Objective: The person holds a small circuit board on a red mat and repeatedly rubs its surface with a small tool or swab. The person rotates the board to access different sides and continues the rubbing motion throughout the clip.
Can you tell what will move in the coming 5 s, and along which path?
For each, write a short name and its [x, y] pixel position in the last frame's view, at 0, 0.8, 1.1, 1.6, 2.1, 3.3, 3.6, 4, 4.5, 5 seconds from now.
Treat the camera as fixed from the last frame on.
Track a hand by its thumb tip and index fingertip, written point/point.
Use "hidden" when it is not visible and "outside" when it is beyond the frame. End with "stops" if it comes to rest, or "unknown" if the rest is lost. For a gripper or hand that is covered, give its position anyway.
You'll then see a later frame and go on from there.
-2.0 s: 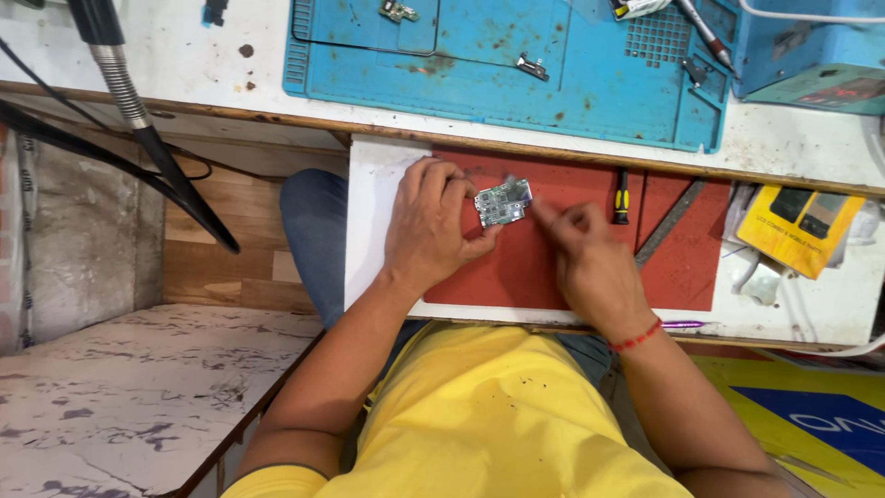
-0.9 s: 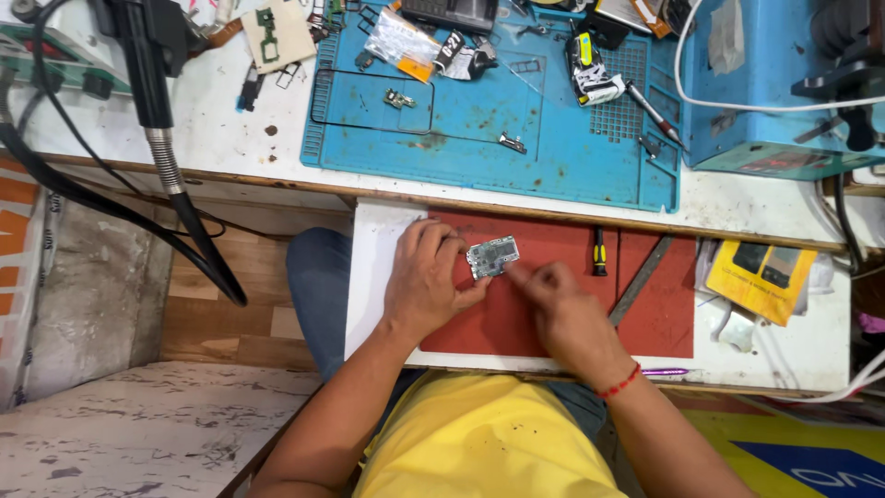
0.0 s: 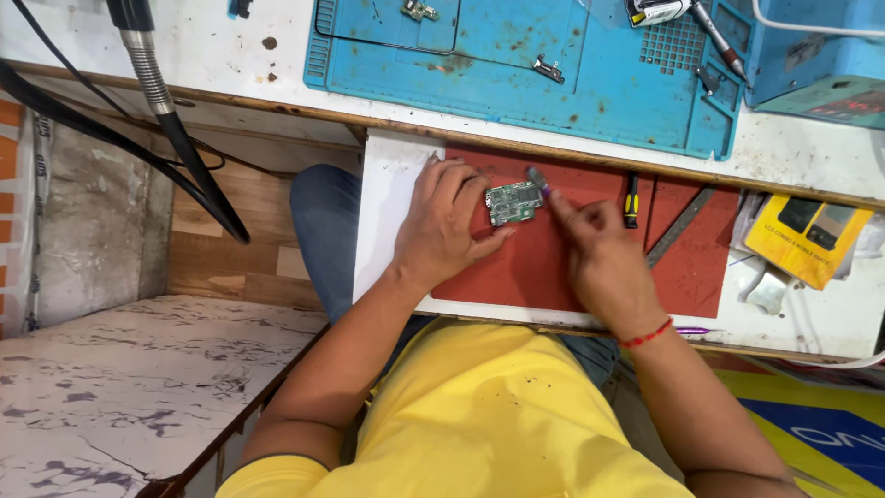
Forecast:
small purple cleaning brush: [536, 178] [502, 219] [520, 209] [526, 201] [531, 192] [511, 214] [529, 192] [527, 197] [507, 195] [534, 184]
right hand: [581, 246]/[552, 203] [554, 267]/[518, 226] [569, 258]/[534, 217] [573, 253]/[540, 210] [577, 247]/[548, 209] [571, 263]/[536, 220] [573, 255]/[545, 210] [573, 256]/[540, 215] [560, 252]/[524, 209] [577, 247]/[550, 204]

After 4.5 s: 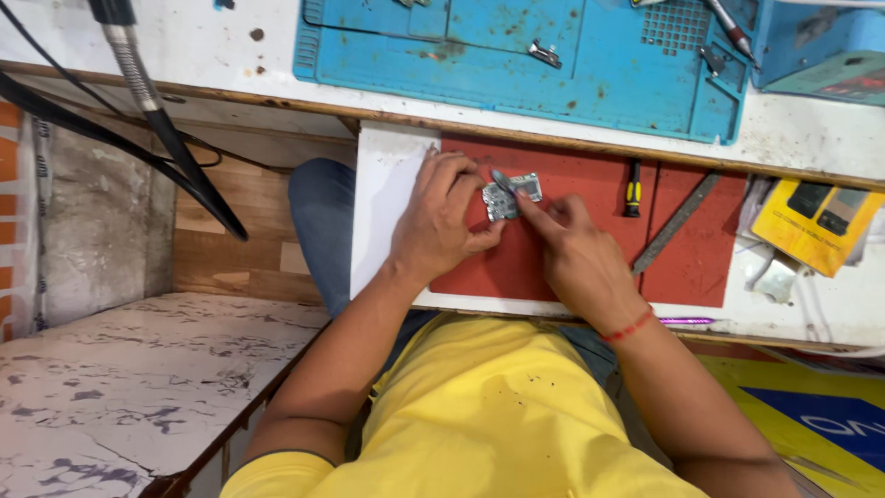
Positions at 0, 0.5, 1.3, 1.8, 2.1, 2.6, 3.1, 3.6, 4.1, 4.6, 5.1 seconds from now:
small purple cleaning brush: [505, 184] [534, 173] [514, 197] [525, 194] [507, 207] [507, 206] [508, 205] [511, 205] [517, 202] [513, 197] [524, 195]
right hand: [560, 242]/[522, 198] [578, 237]/[550, 193] [571, 253]/[531, 208] [576, 246]/[541, 202] [562, 255]/[527, 214] [563, 258]/[527, 217] [562, 258]/[529, 215] [569, 259]/[533, 217] [579, 260]/[537, 211] [569, 254]/[531, 209] [574, 246]/[539, 205]

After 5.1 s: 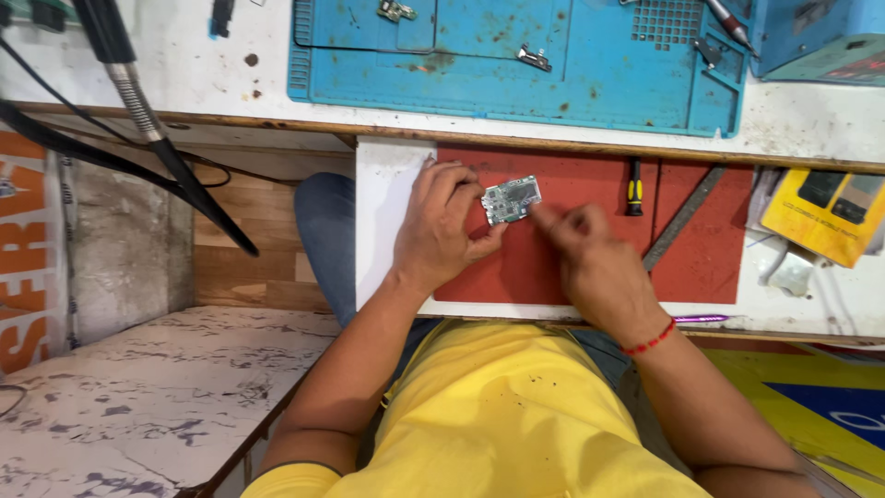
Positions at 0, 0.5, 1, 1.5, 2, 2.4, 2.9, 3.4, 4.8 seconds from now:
small green circuit board: [510, 199] [510, 197] [508, 198] [504, 197] [506, 197] [500, 205] [504, 219] [509, 209] [509, 205]
small purple cleaning brush: [519, 198] [509, 198] [510, 199] [510, 193] [480, 202] [521, 179] [521, 188] [529, 177] [512, 196]
right hand: [572, 247]/[533, 207] [561, 249]/[522, 206] [569, 249]/[527, 208] [562, 239]/[523, 202] [546, 254]/[503, 215] [570, 245]/[540, 199] [573, 251]/[533, 202] [578, 249]/[541, 205] [566, 242]/[529, 202]

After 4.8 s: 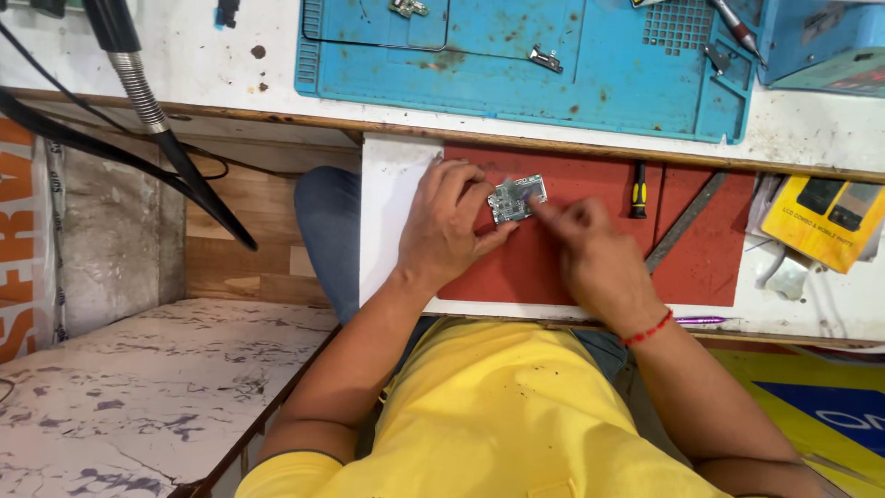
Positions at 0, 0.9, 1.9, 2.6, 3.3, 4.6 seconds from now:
small purple cleaning brush: [519, 191] [509, 200] [499, 201] [506, 205] [516, 199] [501, 206]
right hand: [570, 237]/[535, 197] [570, 246]/[532, 199] [556, 246]/[518, 205] [573, 246]/[537, 204] [566, 252]/[530, 202] [568, 250]/[529, 211]

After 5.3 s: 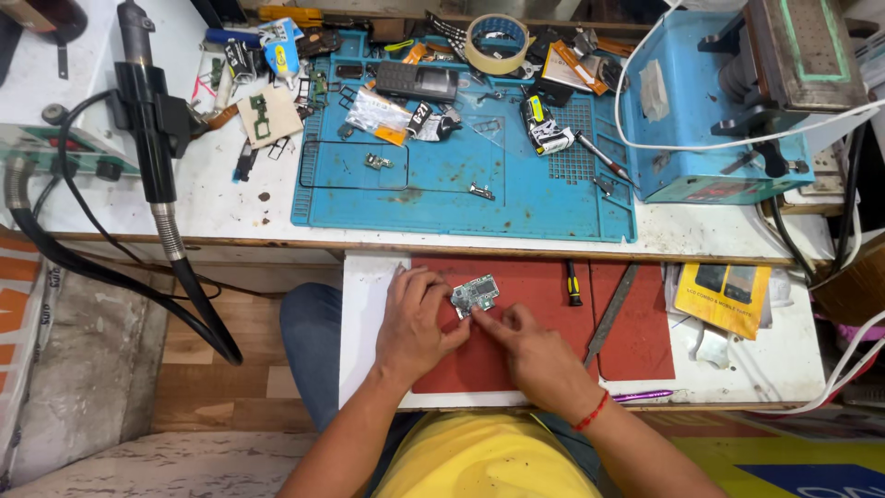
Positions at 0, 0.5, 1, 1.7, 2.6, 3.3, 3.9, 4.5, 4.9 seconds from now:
small purple cleaning brush: [463, 302] [464, 305] [464, 306] [466, 291] [486, 267] [482, 276] [468, 297] [470, 296] [462, 288]
right hand: [518, 341]/[479, 304] [521, 341]/[480, 305] [520, 345]/[477, 308] [519, 332]/[478, 296] [530, 311]/[502, 281] [527, 319]/[495, 289] [522, 337]/[483, 303] [524, 334]/[485, 299] [510, 332]/[474, 297]

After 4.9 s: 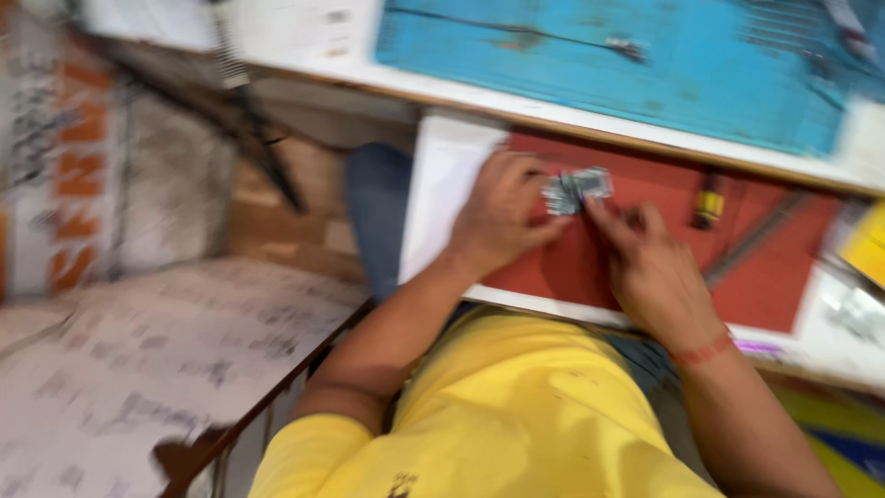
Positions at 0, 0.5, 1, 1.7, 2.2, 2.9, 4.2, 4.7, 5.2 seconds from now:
small purple cleaning brush: [574, 187] [598, 178] [592, 175] [609, 161] [613, 160] [580, 198] [597, 181] stops
right hand: [617, 252]/[586, 201] [629, 235]/[605, 188] [635, 236]/[605, 187] [642, 237]/[615, 189] [644, 237]/[615, 191] [636, 252]/[603, 203] [639, 247]/[607, 200] [635, 247]/[606, 198] [629, 244]/[601, 195]

